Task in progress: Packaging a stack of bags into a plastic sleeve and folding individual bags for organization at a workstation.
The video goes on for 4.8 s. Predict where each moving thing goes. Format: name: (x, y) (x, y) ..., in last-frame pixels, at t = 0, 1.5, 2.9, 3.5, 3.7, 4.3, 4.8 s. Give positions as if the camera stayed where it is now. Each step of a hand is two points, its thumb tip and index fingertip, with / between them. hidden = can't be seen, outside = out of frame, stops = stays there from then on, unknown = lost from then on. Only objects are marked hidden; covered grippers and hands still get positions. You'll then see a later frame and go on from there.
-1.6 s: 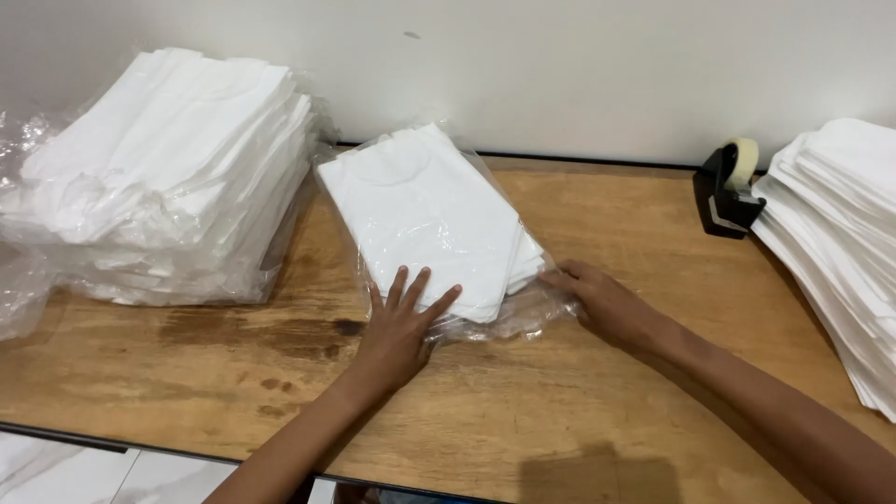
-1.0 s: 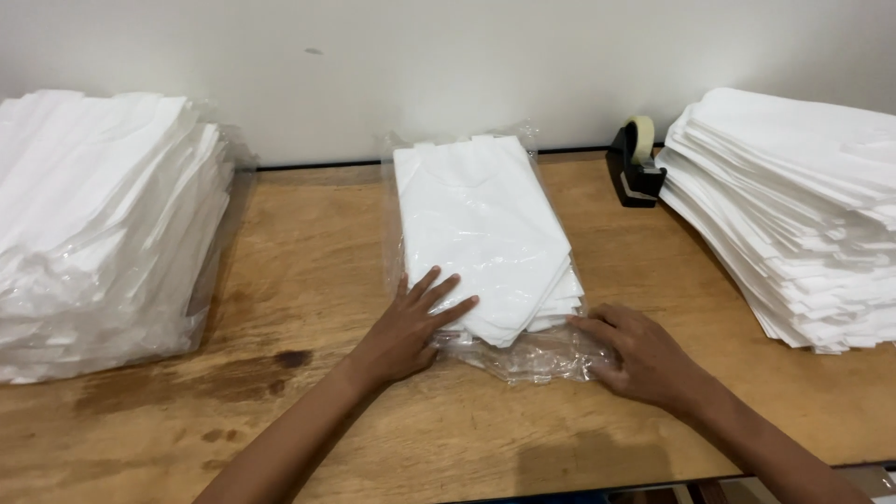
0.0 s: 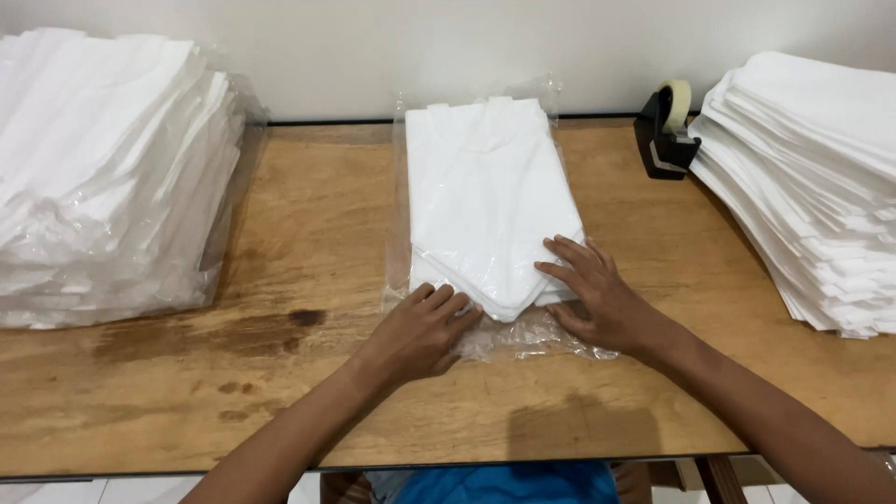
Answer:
stack of white bags in clear plastic sleeve: (493, 213) (491, 207) (491, 207) (490, 205) (489, 202) stops
left hand: (455, 357)/(478, 314) (483, 339)/(478, 331) (450, 346)/(446, 325) (443, 332)/(430, 325) (429, 319)/(425, 313) (437, 269)/(415, 283) (433, 263)/(402, 260)
right hand: (551, 311)/(536, 270) (535, 331)/(525, 323) (559, 326)/(556, 318) (567, 312)/(567, 302) (573, 306)/(569, 293) (560, 264)/(573, 266) (569, 248)/(579, 248)

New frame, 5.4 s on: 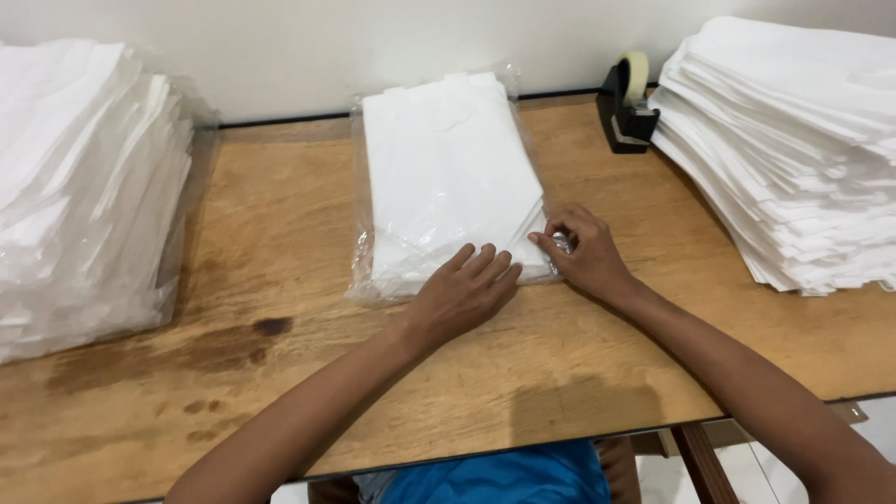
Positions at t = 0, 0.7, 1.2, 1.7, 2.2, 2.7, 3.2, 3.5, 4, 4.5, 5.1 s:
black tape dispenser: (627, 105) (633, 98) (607, 126) (589, 153) (586, 156) (593, 162) stops
left hand: (508, 293)/(515, 272) (527, 280)/(532, 259) stops
right hand: (532, 236)/(548, 237) (605, 140)/(659, 122) (572, 166)/(627, 156) (597, 155)/(610, 163) (605, 161)/(601, 169) (601, 165)/(599, 171) (603, 168)/(599, 171) (599, 165)/(600, 169) (598, 166)/(602, 168) (591, 185)/(584, 193) (580, 188)/(584, 200)

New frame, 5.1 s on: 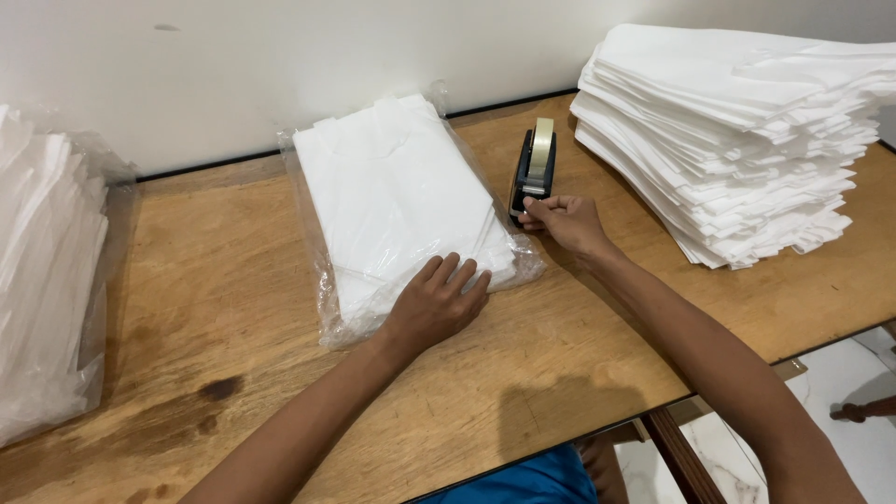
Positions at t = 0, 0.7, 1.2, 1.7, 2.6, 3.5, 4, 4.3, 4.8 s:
strip of clear tape: (532, 195) (531, 198) (526, 212) (491, 244) (489, 235) (474, 237) stops
right hand: (522, 199)/(528, 210) (527, 201)/(533, 210) (533, 221)/(532, 219) (489, 245)/(487, 239) (488, 235)/(486, 233) (470, 241)/(483, 217) (472, 242)/(499, 239) (474, 237)/(493, 238) (474, 236)/(491, 234)

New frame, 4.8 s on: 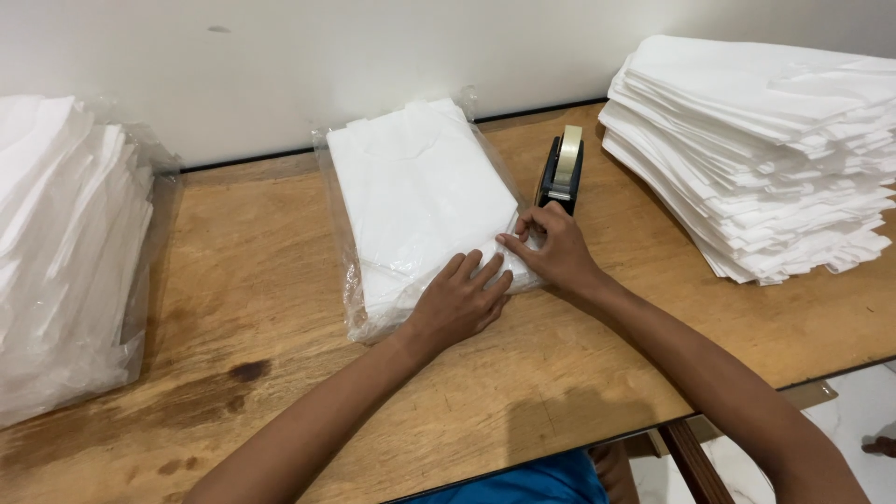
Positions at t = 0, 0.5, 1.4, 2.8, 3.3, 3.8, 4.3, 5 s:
strip of clear tape: hidden hidden hidden (556, 199) (554, 200) (554, 205) (502, 253) (394, 291)
left hand: (506, 297)/(510, 274) (506, 297)/(509, 273) (506, 297)/(509, 275) (506, 298)/(510, 276) (505, 299)/(507, 277) (504, 298)/(507, 276) (495, 304)/(499, 271) (378, 302)/(377, 306)
right hand: (501, 238)/(518, 237) (564, 184)/(567, 192) (566, 178)/(563, 186) (559, 195)/(566, 204) (553, 201)/(556, 209) (550, 209)/(556, 211) (501, 259)/(500, 257) (397, 296)/(402, 298)

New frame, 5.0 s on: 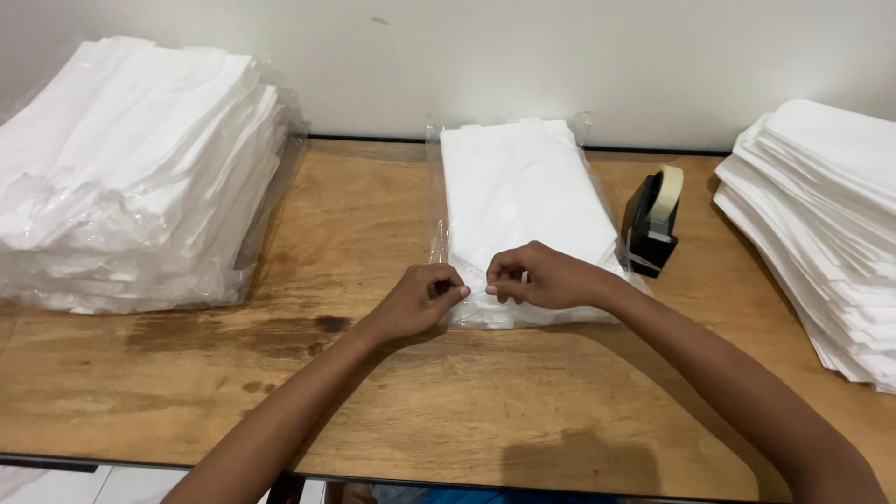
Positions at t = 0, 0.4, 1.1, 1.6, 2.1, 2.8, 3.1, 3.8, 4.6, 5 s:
stack of white bags in clear plastic sleeve: (528, 221) (525, 221) (523, 220) (524, 220) (523, 220) (525, 221) (533, 229) (529, 282) (529, 291) (535, 281)
strip of clear tape: (489, 286) (472, 279) (471, 283) (475, 282) (478, 277) hidden hidden hidden hidden hidden
left hand: (467, 293)/(464, 297) (463, 290)/(457, 292) (462, 291)/(460, 294) (466, 294)/(461, 296) (467, 289)/(474, 284) (470, 266)/(440, 240) (465, 273)/(449, 235) (448, 224)/(442, 214) (446, 228)/(439, 233) (446, 227)/(437, 222)
right hand: (490, 291)/(493, 294) (471, 283)/(485, 288) (476, 288)/(484, 290) (481, 282)/(482, 227) (481, 285)/(495, 251) (585, 261)/(604, 236) (580, 278)/(613, 256) (591, 251)/(596, 240) (591, 246)/(590, 234) (614, 228)/(609, 234)

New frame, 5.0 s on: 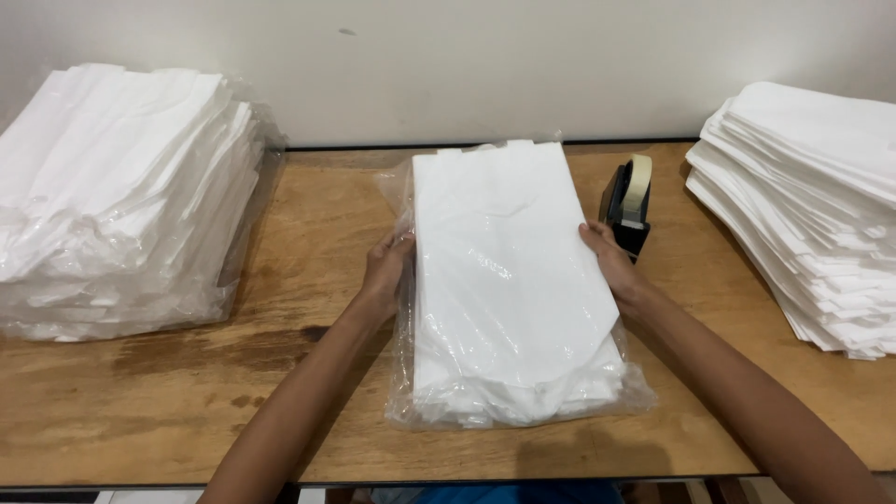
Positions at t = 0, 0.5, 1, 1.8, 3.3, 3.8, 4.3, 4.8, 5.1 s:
stack of white bags in clear plastic sleeve: (510, 277) (462, 262) (184, 113) (101, 141) (107, 170) (104, 169) (105, 165) (109, 161) (96, 160)
left hand: (418, 230)/(411, 226) (401, 228)/(371, 216) outside (19, 121)/(9, 89) (56, 113)/(35, 119) (57, 108)/(32, 117) (54, 102)/(25, 110) (60, 109)/(30, 113) (57, 120)/(26, 116)
right hand: (579, 219)/(578, 225) (499, 202)/(503, 219) (253, 54)/(254, 66) (91, 98)/(193, 105) (94, 107)/(120, 93) (94, 105)/(121, 93) (96, 100)/(119, 76) (136, 92)/(144, 99) (115, 92)/(145, 81)

